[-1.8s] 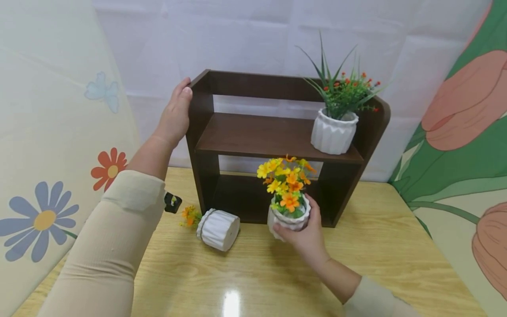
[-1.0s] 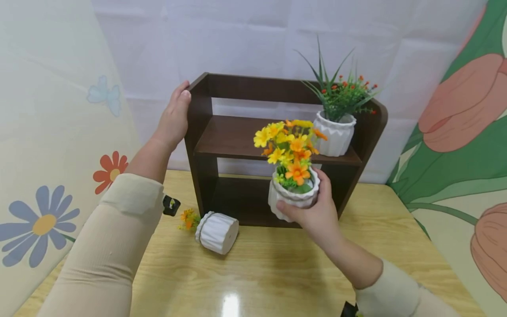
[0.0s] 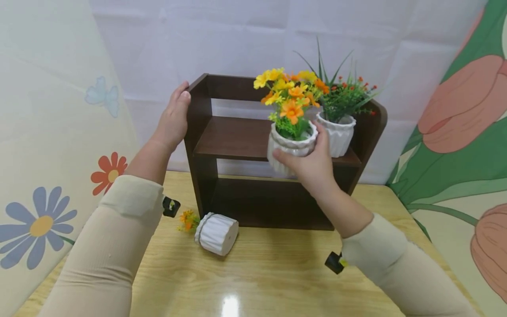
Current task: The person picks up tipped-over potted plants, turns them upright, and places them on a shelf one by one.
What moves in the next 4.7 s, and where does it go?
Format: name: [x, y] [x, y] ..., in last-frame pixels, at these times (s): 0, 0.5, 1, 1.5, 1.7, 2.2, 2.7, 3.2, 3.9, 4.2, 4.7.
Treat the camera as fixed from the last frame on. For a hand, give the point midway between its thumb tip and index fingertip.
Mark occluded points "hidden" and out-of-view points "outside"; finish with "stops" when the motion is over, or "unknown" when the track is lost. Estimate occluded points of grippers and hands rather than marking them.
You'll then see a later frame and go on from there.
white pot with dense yellow and orange flowers: [292, 145] [288, 129] [284, 127] stops
right hand: [285, 135] [280, 122] [276, 119] [275, 119] unknown

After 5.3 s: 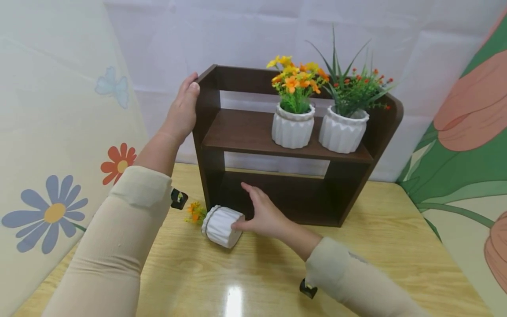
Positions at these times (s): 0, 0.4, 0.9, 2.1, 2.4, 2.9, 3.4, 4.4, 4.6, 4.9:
white pot with sparse yellow and orange flowers: [219, 225] [219, 225] [219, 225] [218, 224] [218, 224] [218, 225] [223, 223] [233, 223] [236, 224] [238, 225]
right hand: [228, 204] [219, 208] [209, 213] [204, 221] [205, 221] [205, 221] [214, 218] [228, 220] [230, 221] [232, 222]

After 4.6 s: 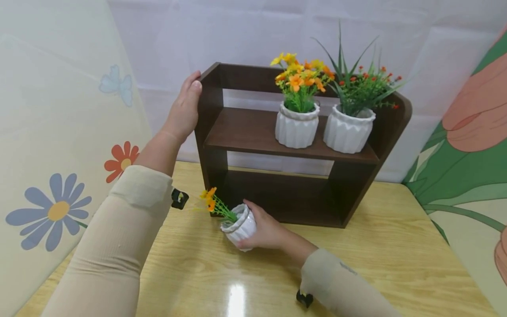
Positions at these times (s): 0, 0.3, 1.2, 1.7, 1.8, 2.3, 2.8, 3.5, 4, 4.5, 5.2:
white pot with sparse yellow and orange flowers: [238, 225] [240, 225] [248, 230] [252, 231] [253, 231] [255, 232] [255, 234] [255, 234] [254, 232] [254, 227] [252, 211]
right hand: [232, 221] [235, 222] [243, 228] [246, 230] [247, 230] [248, 233] [248, 235] [248, 235] [247, 234] [247, 227] [245, 211]

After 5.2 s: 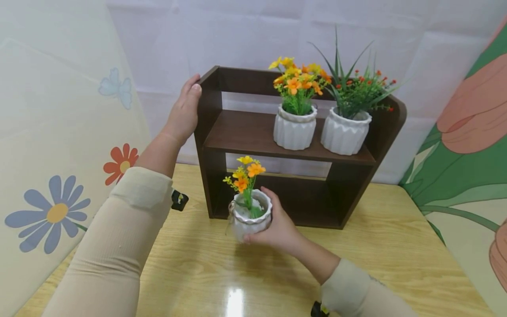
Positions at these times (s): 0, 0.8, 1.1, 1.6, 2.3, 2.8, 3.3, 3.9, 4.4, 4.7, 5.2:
white pot with sparse yellow and orange flowers: [251, 212] [250, 188] [249, 177] [247, 160] [243, 137] [241, 123] [242, 119] [241, 116] stops
right hand: [244, 212] [244, 186] [242, 175] [241, 157] [237, 135] [236, 122] [237, 117] [234, 113] stops

